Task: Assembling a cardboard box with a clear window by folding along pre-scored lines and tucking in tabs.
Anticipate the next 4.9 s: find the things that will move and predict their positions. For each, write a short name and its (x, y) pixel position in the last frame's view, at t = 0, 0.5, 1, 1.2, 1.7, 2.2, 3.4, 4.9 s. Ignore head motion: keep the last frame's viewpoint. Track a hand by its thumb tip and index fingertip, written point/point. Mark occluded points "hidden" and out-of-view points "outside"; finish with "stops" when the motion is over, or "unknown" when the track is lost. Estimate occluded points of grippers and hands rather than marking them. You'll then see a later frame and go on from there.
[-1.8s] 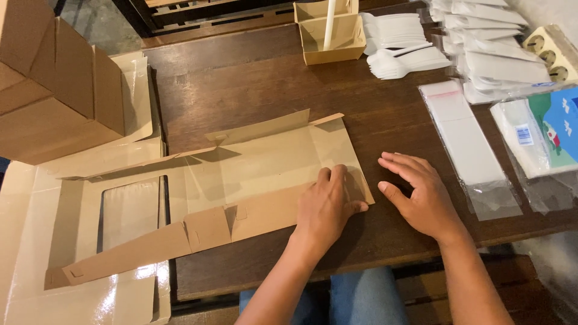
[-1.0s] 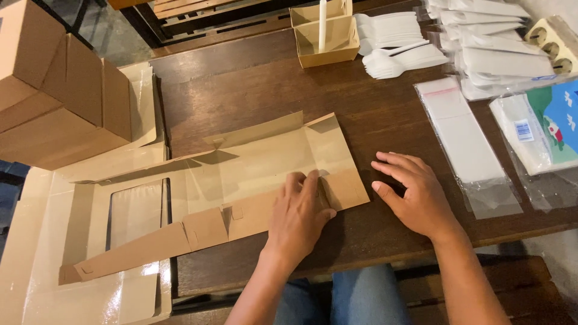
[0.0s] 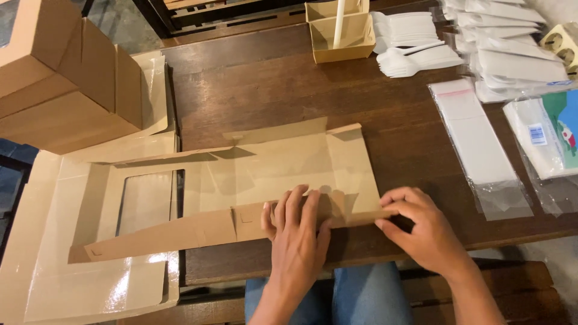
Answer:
brown cardboard box blank with clear window: (238, 181) (311, 200) (318, 174) (289, 152) (257, 145) (255, 142) (255, 141) (245, 143)
left hand: (325, 226)/(321, 198) (402, 274)/(385, 250) (359, 253)/(343, 247) (303, 222)/(291, 225) (218, 229)/(236, 210) (219, 223)/(219, 199) (257, 251)/(261, 217) (238, 244)/(252, 222)
right hand: (383, 226)/(384, 220) (454, 315)/(452, 293) (359, 313)/(373, 322) (304, 304)/(305, 293) (353, 252)/(341, 224) (362, 222)/(357, 200) (354, 222)/(348, 198) (267, 268)/(279, 268)

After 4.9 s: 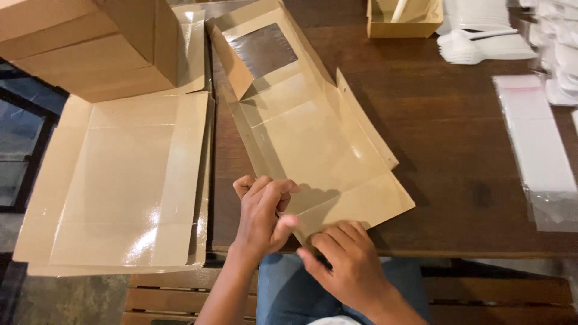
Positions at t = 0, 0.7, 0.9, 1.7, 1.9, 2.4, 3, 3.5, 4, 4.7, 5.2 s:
brown cardboard box blank with clear window: (294, 113) (289, 110) (291, 112) (298, 109) (306, 109) (347, 133) (347, 130) (343, 133) (319, 148) (288, 165) (291, 161)
left hand: (286, 218)/(294, 198) (316, 247)/(290, 192) (314, 237)/(287, 188) (310, 210)/(294, 173) (340, 225)/(330, 184) (391, 252)/(427, 233) (265, 144)/(263, 92) (265, 97)/(264, 96) (216, 174)/(222, 173) (374, 229)/(367, 203) (366, 216)/(366, 215)
right hand: (303, 246)/(315, 248) (300, 230)/(311, 232) (322, 230)/(323, 218) (407, 160)/(397, 134) (428, 152)/(419, 129) (490, 156)/(478, 144) (410, 265)/(439, 207) (420, 233)/(420, 228) (420, 226)/(417, 217) (418, 205)/(409, 189) (397, 209)/(381, 196)

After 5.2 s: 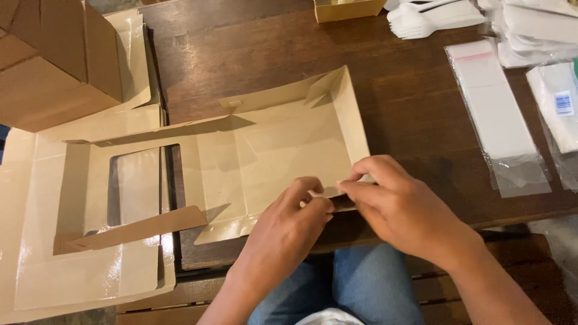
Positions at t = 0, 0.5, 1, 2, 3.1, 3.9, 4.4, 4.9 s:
left hand: (325, 212)/(324, 211) (326, 187)/(333, 184) (325, 192)/(331, 196) (339, 196)/(345, 196) (348, 202)/(353, 207) (349, 212)/(353, 197) (344, 203)/(347, 198) (344, 205)/(346, 203)
right hand: (358, 199)/(340, 189) (353, 197)/(367, 166) (359, 234)/(343, 220) (355, 218)/(365, 232) (355, 206)/(365, 218) (367, 207)/(360, 214) (368, 214)/(358, 209) (358, 186)/(362, 203)

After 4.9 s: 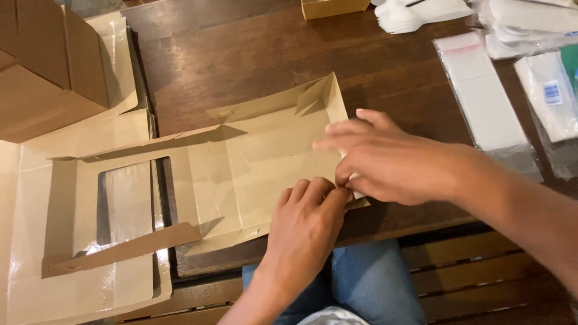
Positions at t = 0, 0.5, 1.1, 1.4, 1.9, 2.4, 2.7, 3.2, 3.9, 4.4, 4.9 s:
brown cardboard box blank with clear window: (233, 178) (235, 176) (237, 176) (236, 177) (241, 173) (241, 171) (242, 170) (246, 168) (262, 191) (334, 178) (295, 149)
left hand: (340, 203)/(342, 201) (342, 213)/(349, 199) (341, 200)/(346, 200) (341, 198)/(346, 203) (340, 194)/(351, 200) (348, 194)/(348, 209) (341, 197)/(343, 210) (344, 198)/(347, 203) (386, 255)/(384, 259) (421, 291)/(415, 297) (341, 245)/(346, 255)
right hand: (354, 183)/(359, 200) (357, 181)/(369, 184) (366, 183)/(373, 186) (350, 182)/(363, 191) (380, 205)/(375, 208) (375, 204)/(365, 204) (379, 203)/(370, 205) (370, 202)/(373, 201) (379, 131)/(369, 110) (491, 167)/(483, 150) (450, 150)/(440, 135)

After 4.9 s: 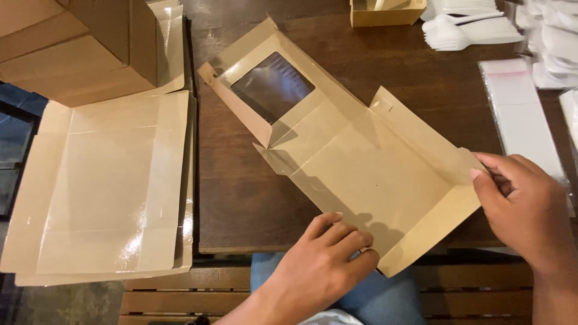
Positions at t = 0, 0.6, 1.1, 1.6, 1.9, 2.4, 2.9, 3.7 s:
brown cardboard box blank with clear window: (327, 149) (313, 120) (271, 113) (274, 111) (276, 112) (286, 108) stops
left hand: (363, 245)/(366, 256) (287, 222)/(299, 213) (340, 222)/(325, 207) (343, 208)/(324, 213) (335, 203)/(322, 212) (327, 193)/(315, 209) (324, 194)/(310, 211) (324, 191)/(312, 204)
right hand: (481, 172)/(473, 156) (427, 180)/(428, 147) (348, 194)/(344, 177) (343, 179)/(347, 198) (350, 190)/(354, 208) (346, 193)/(345, 209) (342, 193)/(346, 209) (337, 191)/(341, 206)

